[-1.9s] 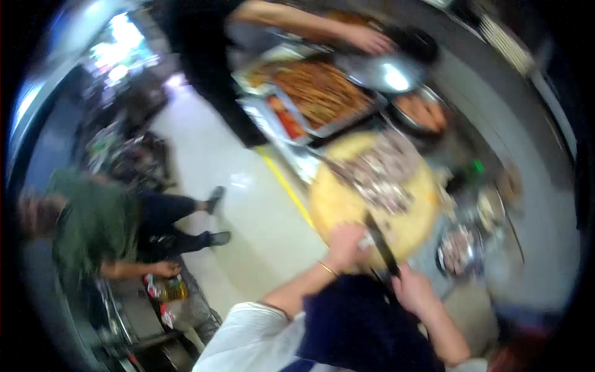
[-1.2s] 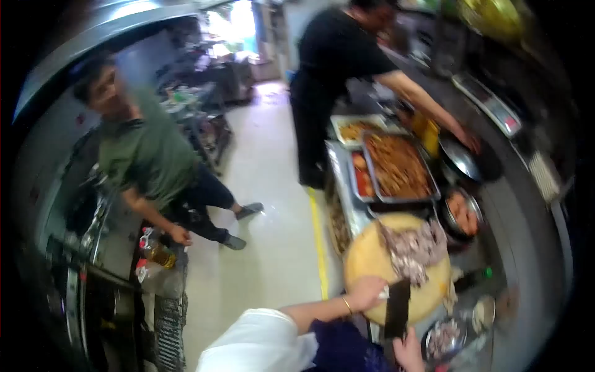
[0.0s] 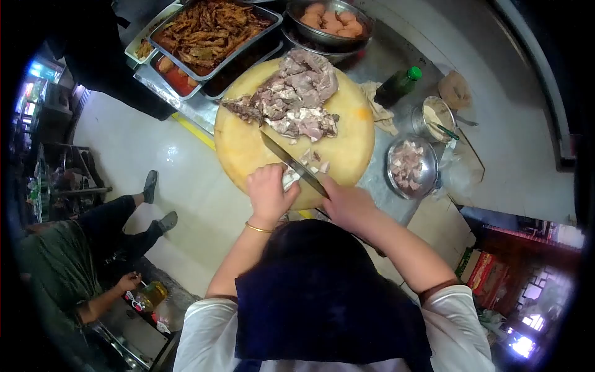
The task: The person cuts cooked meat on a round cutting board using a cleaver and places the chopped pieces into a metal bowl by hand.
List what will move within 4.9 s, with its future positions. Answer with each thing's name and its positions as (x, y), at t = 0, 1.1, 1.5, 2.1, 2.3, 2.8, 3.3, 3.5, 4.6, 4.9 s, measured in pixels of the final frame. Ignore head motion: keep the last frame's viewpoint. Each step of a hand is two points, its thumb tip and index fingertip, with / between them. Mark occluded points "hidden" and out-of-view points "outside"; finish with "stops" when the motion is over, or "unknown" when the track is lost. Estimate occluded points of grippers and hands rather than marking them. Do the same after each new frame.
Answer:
dark steel cleaver: (294, 164) (314, 178) (300, 186) (305, 186) (302, 190) (281, 178) (309, 192) (288, 193) (357, 186) (339, 181)
white fatty meat strips: (290, 178) (286, 180) (282, 184) (279, 181) (279, 182) (274, 184) (273, 181) (272, 185) (298, 168) (321, 164)
left hand: (294, 184)/(285, 170) (291, 186)/(281, 174) (286, 190)/(278, 179) (284, 186)/(276, 178) (282, 189)/(274, 179) (278, 188)/(272, 180) (275, 189)/(267, 180) (275, 190)/(267, 185) (290, 185)/(284, 161) (322, 182)/(319, 148)
right hand: (326, 202)/(329, 189) (342, 218)/(347, 206) (338, 231)/(343, 217) (337, 222)/(339, 211) (338, 234)/(345, 222) (316, 219)/(321, 206) (340, 232)/(346, 220) (332, 234)/(337, 221) (365, 231)/(366, 225) (344, 219)/(343, 216)

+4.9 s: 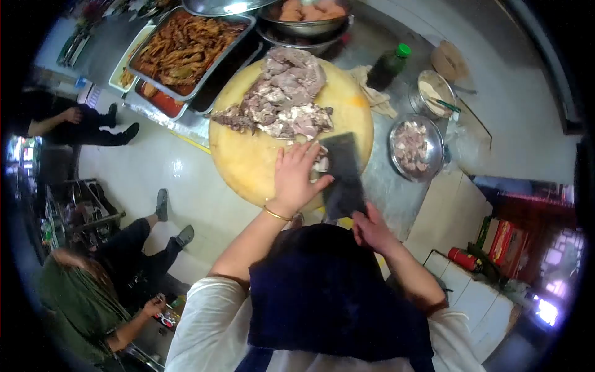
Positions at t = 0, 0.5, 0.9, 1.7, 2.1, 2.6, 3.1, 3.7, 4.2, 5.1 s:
dark steel cleaver: (342, 175) (372, 176) (456, 154) (381, 163) (383, 166) (377, 159) (377, 158) (323, 150) (327, 161) (284, 156)
white fatty meat strips: (321, 162) (371, 149) (430, 145) hidden hidden hidden hidden hidden hidden hidden
marbled chunk of cooked meat: (302, 121) (302, 121) (302, 121) (312, 122) (293, 140) (291, 162) (287, 167) (285, 166) (310, 176) (305, 174)
left hand: (325, 179)/(316, 146) (377, 159)/(372, 132) (425, 153)/(426, 136) (315, 139)/(313, 118) (273, 142)/(283, 129) (290, 186)/(289, 161) (290, 186)/(277, 169) (289, 180)/(276, 166) (310, 185)/(300, 174) (303, 187)/(294, 182)
right hand: (353, 213)/(352, 210) (379, 216)/(376, 203) (452, 199)/(452, 190) (400, 199)/(403, 179) (400, 204)/(400, 198) (396, 204)/(399, 191) (398, 202)/(399, 185) (373, 192)/(370, 170) (377, 206)/(373, 184) (326, 184)/(331, 174)

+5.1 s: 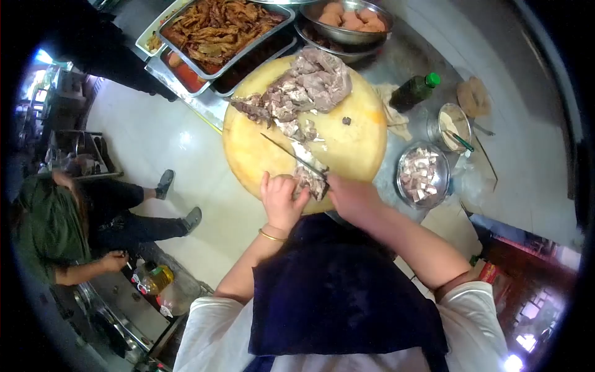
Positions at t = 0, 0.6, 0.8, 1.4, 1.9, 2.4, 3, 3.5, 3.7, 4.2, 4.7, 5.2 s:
dark steel cleaver: (294, 156) (314, 186) (321, 184) (290, 164) (307, 182) (307, 184) (282, 169) (340, 162) (343, 169) (324, 175) (308, 168) (328, 156)
left hand: (306, 189)/(297, 182) (304, 190)/(305, 180) (304, 190)/(305, 181) (303, 188)/(302, 177) (301, 191)/(294, 182) (299, 191)/(294, 182) (291, 185)/(286, 176) (300, 183)/(299, 169) (304, 178)/(305, 161) (304, 176)/(302, 172) stops
right hand: (328, 192)/(335, 183) (358, 235)/(367, 223) (356, 230)/(364, 218) (325, 199)/(331, 187) (345, 223)/(354, 209) (345, 223)/(354, 211) (320, 195)/(327, 187) (362, 194)/(366, 192) (366, 212)/(368, 198) (357, 216)/(363, 202) (342, 204)/(349, 194) (349, 206)/(358, 194)

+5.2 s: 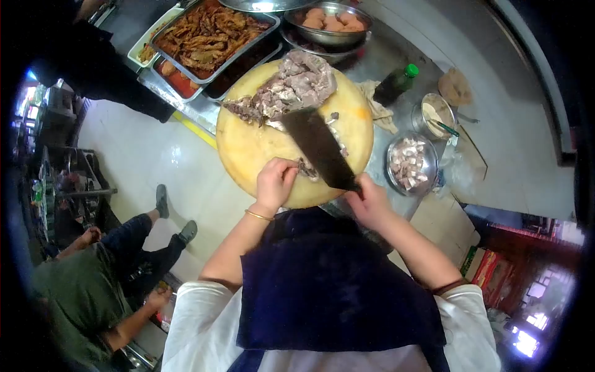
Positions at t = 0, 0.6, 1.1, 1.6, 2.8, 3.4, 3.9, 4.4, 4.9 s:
dark steel cleaver: (318, 147) (332, 175) (316, 160) (309, 163) (313, 184) (300, 189) (305, 179) (380, 190) (356, 185)
marbled chunk of cooked meat: (306, 170) (302, 173) (296, 177) (296, 177) (287, 179) (285, 185) (287, 181) hidden hidden
small slab of cooked meat: (325, 144) (325, 144) (325, 144) (325, 144) (325, 144) (325, 144) (325, 144) (331, 148) (305, 140)
left hand: (294, 171)/(294, 166) (305, 181)/(298, 170) (297, 185)/(297, 176) (295, 184)/(294, 179) (289, 185)/(280, 179) (285, 187)/(281, 182) (287, 184)/(285, 178) (320, 153)/(339, 148) (300, 146)/(300, 133)
right hand: (343, 193)/(351, 181) (359, 225)/(364, 208) (340, 205)/(347, 194) (333, 207)/(340, 194) (340, 228)/(348, 213) (333, 236)/(342, 225) (331, 220)/(339, 211) (379, 240)/(386, 232) (365, 236)/(373, 223)

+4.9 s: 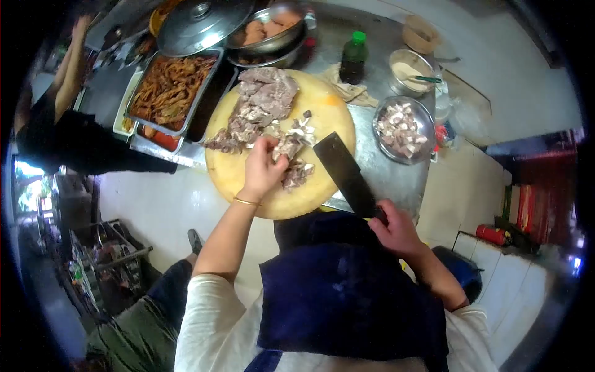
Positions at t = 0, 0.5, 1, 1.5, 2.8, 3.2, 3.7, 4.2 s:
dark steel cleaver: (345, 175) (306, 180) (292, 184) (286, 184) (263, 174) (244, 174) (329, 152) (290, 179)
small slab of cooked meat: (286, 149) (268, 189) (277, 188) (277, 189) (282, 193) (278, 187) (283, 185) (280, 189)
left hand: (280, 157)/(275, 145) (259, 188)/(259, 174) (273, 198)/(264, 178) (275, 199)/(269, 190) (268, 197)/(268, 190) (270, 197)/(269, 189) (271, 195)/(282, 173) (284, 192)/(271, 185)
right hand: (370, 222)/(376, 206) (344, 211)/(344, 199) (334, 219)/(334, 204) (334, 220)/(334, 203) (299, 193)/(303, 179) (281, 197)/(289, 187) (344, 204)/(348, 193) (335, 216)/(336, 199)

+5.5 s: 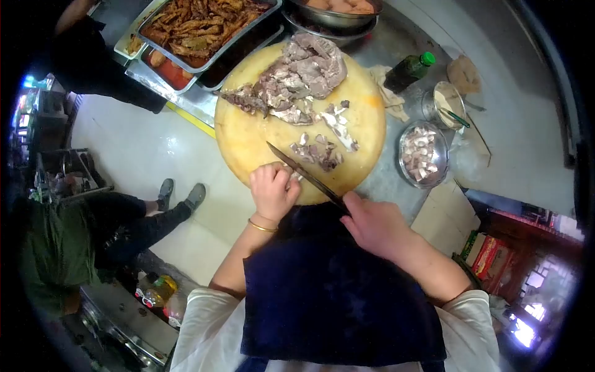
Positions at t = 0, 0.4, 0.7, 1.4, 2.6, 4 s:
dark steel cleaver: (304, 173) (276, 141) (294, 173) (288, 168) (378, 177) (309, 195)
small slab of cooked meat: (294, 178) (289, 178) (288, 179) (284, 181) (277, 181) (276, 188)
left hand: (292, 179)/(290, 170) (292, 182)/(285, 172) (285, 182)/(282, 175) (286, 186)/(278, 177) (278, 190)/(267, 169) (276, 192)/(270, 186)
right hand: (344, 220)/(350, 204) (310, 180)/(316, 165) (333, 221)/(342, 205) (324, 214)/(332, 199) (382, 227)/(385, 213) (340, 245)/(348, 233)

